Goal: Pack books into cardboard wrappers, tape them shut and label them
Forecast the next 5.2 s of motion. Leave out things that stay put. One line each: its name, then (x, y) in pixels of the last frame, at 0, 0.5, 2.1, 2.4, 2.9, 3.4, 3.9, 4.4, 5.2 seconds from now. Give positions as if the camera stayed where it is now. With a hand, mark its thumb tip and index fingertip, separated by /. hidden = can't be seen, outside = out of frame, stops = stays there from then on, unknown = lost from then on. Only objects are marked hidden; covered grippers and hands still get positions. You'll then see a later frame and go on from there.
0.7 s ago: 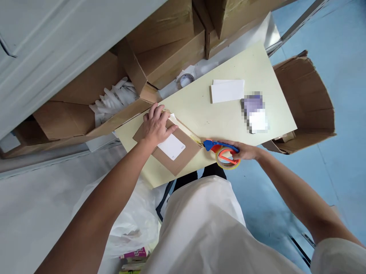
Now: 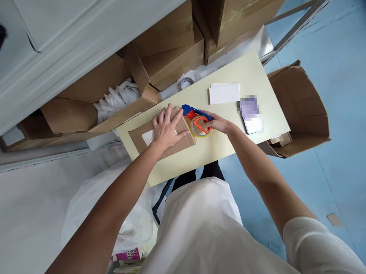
brown cardboard book package: (162, 137) (164, 137) (151, 138) (150, 137) (156, 138) (156, 140) (156, 140) (157, 141) (164, 151)
blue and orange tape dispenser: (198, 122) (209, 159) (194, 162) (191, 170) (197, 156) (203, 143) (208, 131) (221, 134) outside
left hand: (189, 132)/(183, 110) (189, 130)/(181, 109) (167, 120)/(150, 103) (163, 116)/(146, 103) (158, 132)/(134, 117) (184, 135)/(176, 116) (185, 133)/(179, 117) (148, 136)/(128, 124) (154, 162)/(135, 148)
right hand: (205, 125)/(194, 111) (216, 167)/(209, 147) (202, 171)/(195, 152) (197, 179)/(194, 158) unknown

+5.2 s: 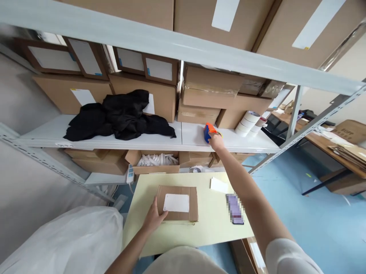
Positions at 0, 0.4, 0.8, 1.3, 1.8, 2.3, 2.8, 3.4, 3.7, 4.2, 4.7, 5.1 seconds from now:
brown cardboard book package: (177, 204) (177, 203) (177, 202) (183, 200) (182, 196) stops
stack of white labels: (219, 185) (219, 185) (219, 185) (219, 185) (219, 185) (219, 185) (219, 182) (218, 183) (220, 181) (222, 179) stops
right hand: (211, 138)/(208, 133) (211, 140)/(209, 129) (201, 224)/(201, 197) (201, 200)/(201, 197) (200, 198)/(201, 191) (203, 199)/(202, 190) (218, 192)/(214, 185) (218, 188)/(217, 190) (218, 180)/(221, 186) (220, 184)/(220, 186) (225, 181)/(222, 181) (222, 176)/(226, 169)

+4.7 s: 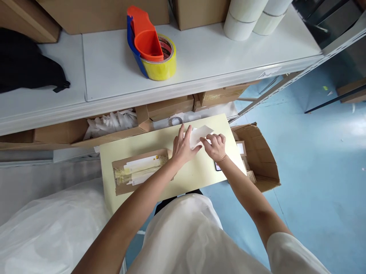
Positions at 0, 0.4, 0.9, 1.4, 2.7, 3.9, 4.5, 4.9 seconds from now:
stack of white labels: (202, 136) (198, 138) (194, 138) (197, 139) (200, 138) stops
white adhesive label: hidden (182, 125) (178, 137) (176, 140) (133, 191) (97, 253) (95, 233) (137, 188)
translucent label backing sheet: hidden hidden hidden hidden hidden hidden (70, 216) (96, 176)
left hand: (199, 146)/(192, 127) (184, 135)/(183, 131) (178, 134)/(172, 123) (177, 131)/(178, 135) (125, 206)/(130, 195) (94, 256)/(108, 251) (74, 241)/(87, 238) (62, 175)/(68, 178)
right hand: (203, 141)/(199, 140) (196, 137)/(204, 124) (192, 133)/(191, 135) (193, 133)/(190, 131) (136, 205)/(133, 190) (100, 261)/(86, 258) (104, 236)/(115, 230) (152, 204)/(159, 203)

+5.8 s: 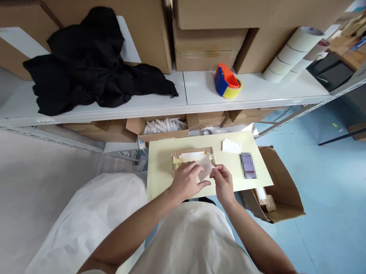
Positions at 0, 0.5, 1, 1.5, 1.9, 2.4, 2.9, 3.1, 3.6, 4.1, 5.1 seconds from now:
brown cardboard book package: (192, 161) (192, 161) (192, 161) (192, 161) (192, 161) (192, 161) (192, 161) (192, 161) (194, 163) (194, 161) (272, 197)
white adhesive label: (205, 167) (206, 167) (199, 170) (194, 161) (194, 161) (194, 160) (194, 161) (194, 161) (195, 161) (194, 161) (285, 201)
left hand: (207, 179)/(201, 172) (194, 170)/(191, 173) (186, 170)/(186, 173) (183, 161)/(183, 162) (183, 162)/(177, 159) (194, 169)/(193, 156) (194, 182)/(194, 164) (187, 182)/(187, 165) (181, 165)/(164, 155) (181, 166)/(172, 155) (262, 184)/(255, 169)
right hand: (213, 168)/(213, 172) (224, 163)/(224, 157) (212, 165)/(213, 170) (207, 158)/(207, 160) (208, 158)/(208, 156) (197, 168)/(198, 155) (195, 178)/(196, 162) (205, 175)/(205, 161) (213, 159)/(221, 150) (209, 165)/(214, 156) (303, 216)/(297, 206)

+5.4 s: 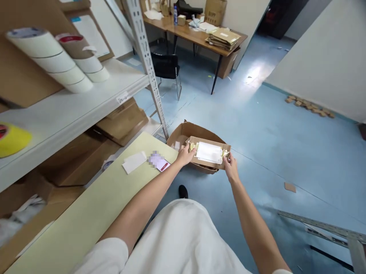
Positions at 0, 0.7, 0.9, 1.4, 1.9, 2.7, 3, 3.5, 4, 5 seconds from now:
brown cardboard book package: (209, 153) (197, 160) (197, 160) hidden hidden hidden hidden hidden hidden hidden
white adhesive label: (209, 153) (195, 165) hidden hidden hidden hidden hidden hidden hidden hidden
small pink book: hidden hidden hidden hidden hidden hidden hidden hidden outside (53, 273)
left hand: (193, 150)/(188, 144) (150, 197)/(150, 188) (91, 273)/(91, 259) outside unknown

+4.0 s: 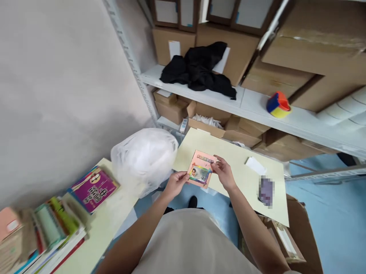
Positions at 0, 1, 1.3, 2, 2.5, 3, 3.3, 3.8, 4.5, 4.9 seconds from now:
small pink book: (201, 169) (225, 154) (233, 153) (233, 152) (232, 153) (235, 154) (228, 148) (221, 147) (202, 138) (193, 135)
left hand: (191, 175)/(193, 176) (215, 160)/(212, 160) (223, 158)/(221, 158) (223, 157)/(221, 158) (221, 159)/(220, 158) (223, 159)/(223, 159) (220, 155)/(220, 157) (213, 150)/(211, 151) (198, 142)/(196, 142) unknown
right hand: (213, 163)/(213, 155) (239, 148)/(236, 148) (242, 147)/(238, 143) (247, 145)/(243, 145) (246, 146)/(243, 147) (243, 148)/(242, 143) (236, 147)/(236, 144) (231, 151)/(230, 149) (206, 143)/(207, 142) (198, 140)/(197, 138)

